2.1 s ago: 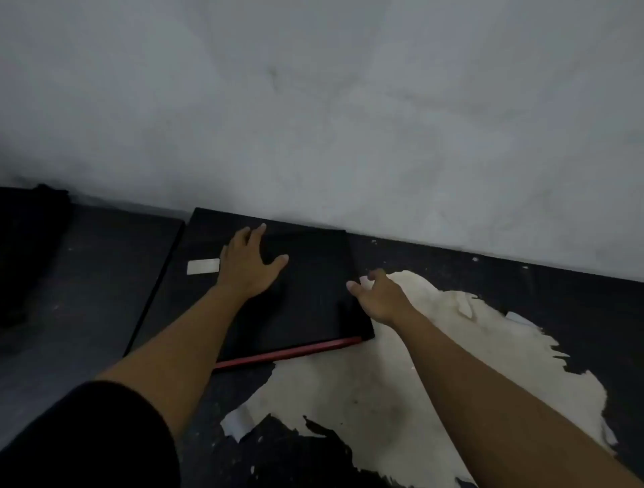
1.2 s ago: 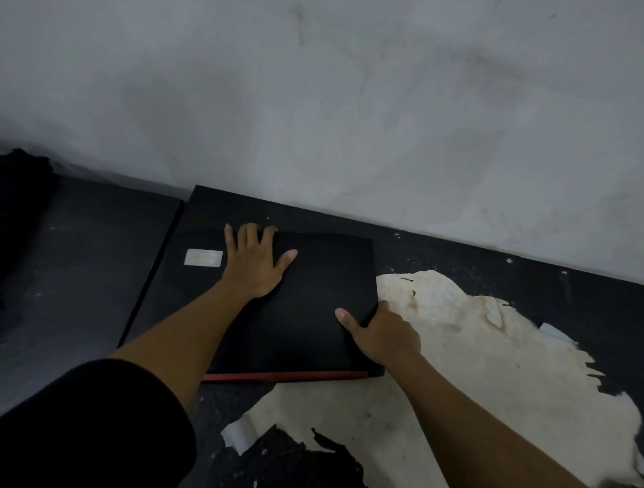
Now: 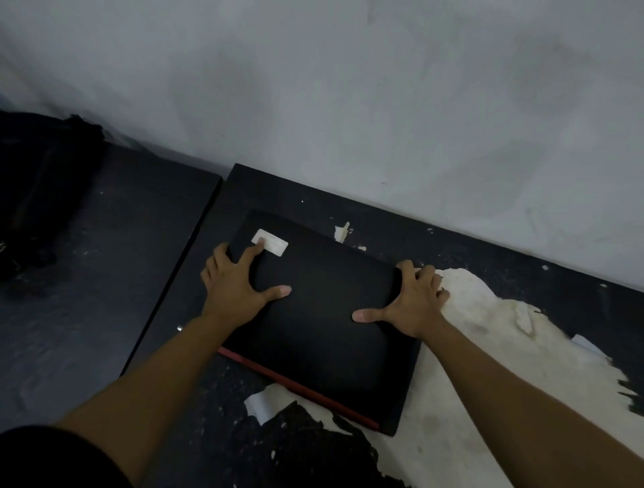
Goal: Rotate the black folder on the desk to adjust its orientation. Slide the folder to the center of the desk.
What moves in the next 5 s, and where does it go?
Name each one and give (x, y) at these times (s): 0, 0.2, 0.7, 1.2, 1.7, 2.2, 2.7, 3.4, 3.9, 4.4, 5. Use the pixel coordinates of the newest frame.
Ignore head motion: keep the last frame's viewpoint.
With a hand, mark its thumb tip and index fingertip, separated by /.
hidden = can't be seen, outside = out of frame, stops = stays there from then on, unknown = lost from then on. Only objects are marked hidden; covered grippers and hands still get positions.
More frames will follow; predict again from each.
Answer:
black laptop with red trim (folder): (318, 313) (322, 334) (317, 335) (331, 340) (345, 332) (347, 331) (355, 338) (384, 339) (368, 336) (372, 338) (381, 350)
left hand: (291, 285)/(261, 243) (298, 297)/(274, 249) (260, 292)/(193, 287) (281, 279)/(231, 275) (297, 276)/(257, 254) (307, 272)/(271, 244) (324, 323)/(264, 282) (369, 306)/(367, 238) (373, 305)/(377, 241) (375, 305)/(384, 243) (370, 320)/(350, 255)
right hand: (354, 314)/(396, 271) (357, 334)/(405, 298) (358, 340)/(399, 296) (364, 356)/(413, 328) (333, 287)/(370, 225) (333, 288)/(340, 220) (345, 288)/(358, 224) (419, 316)/(473, 274) (409, 315)/(437, 262) (409, 320)/(403, 248) (424, 334)/(426, 268)

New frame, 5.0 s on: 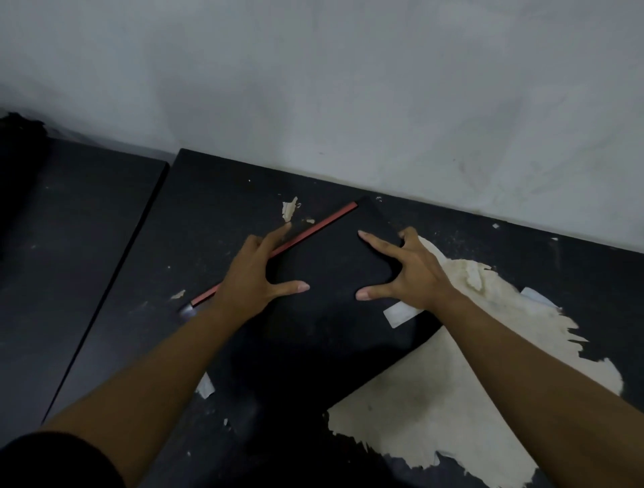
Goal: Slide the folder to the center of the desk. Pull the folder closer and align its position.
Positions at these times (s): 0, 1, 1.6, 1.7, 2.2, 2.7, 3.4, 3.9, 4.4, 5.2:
black laptop with red trim (folder): (312, 311) (326, 337) (328, 347) (329, 346) (353, 359) (354, 374) (346, 437) (345, 482) (347, 471) (345, 467)
left hand: (306, 285)/(286, 226) (260, 336)/(187, 327) (267, 333)/(219, 296) (274, 330)/(228, 288) (313, 343)/(269, 279) (317, 362)/(271, 292) (304, 443)/(256, 356) outside/(255, 400) (308, 477)/(260, 401) (310, 483)/(268, 403)
right hand: (360, 295)/(362, 232) (370, 328)/(382, 257) (372, 342)/(392, 278) (378, 343)/(402, 285) (408, 373)/(447, 322) (409, 389)/(454, 339) (407, 471)/(459, 410) outside/(462, 463) outside/(456, 453) outside/(451, 457)

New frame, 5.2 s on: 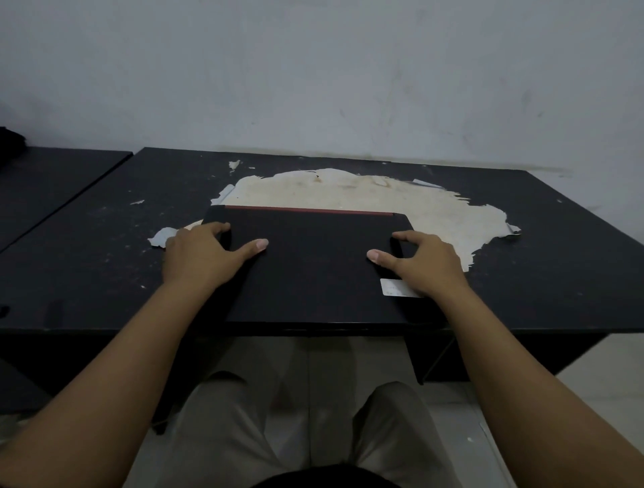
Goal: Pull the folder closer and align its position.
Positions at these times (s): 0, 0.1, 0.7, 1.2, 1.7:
left hand: (273, 237)/(228, 226) (270, 258)/(232, 233) (240, 337)/(231, 271) stops
right hand: (370, 249)/(393, 230) (377, 263)/(395, 238) (393, 343)/(397, 278) (396, 344)/(400, 281) (395, 346)/(401, 283)

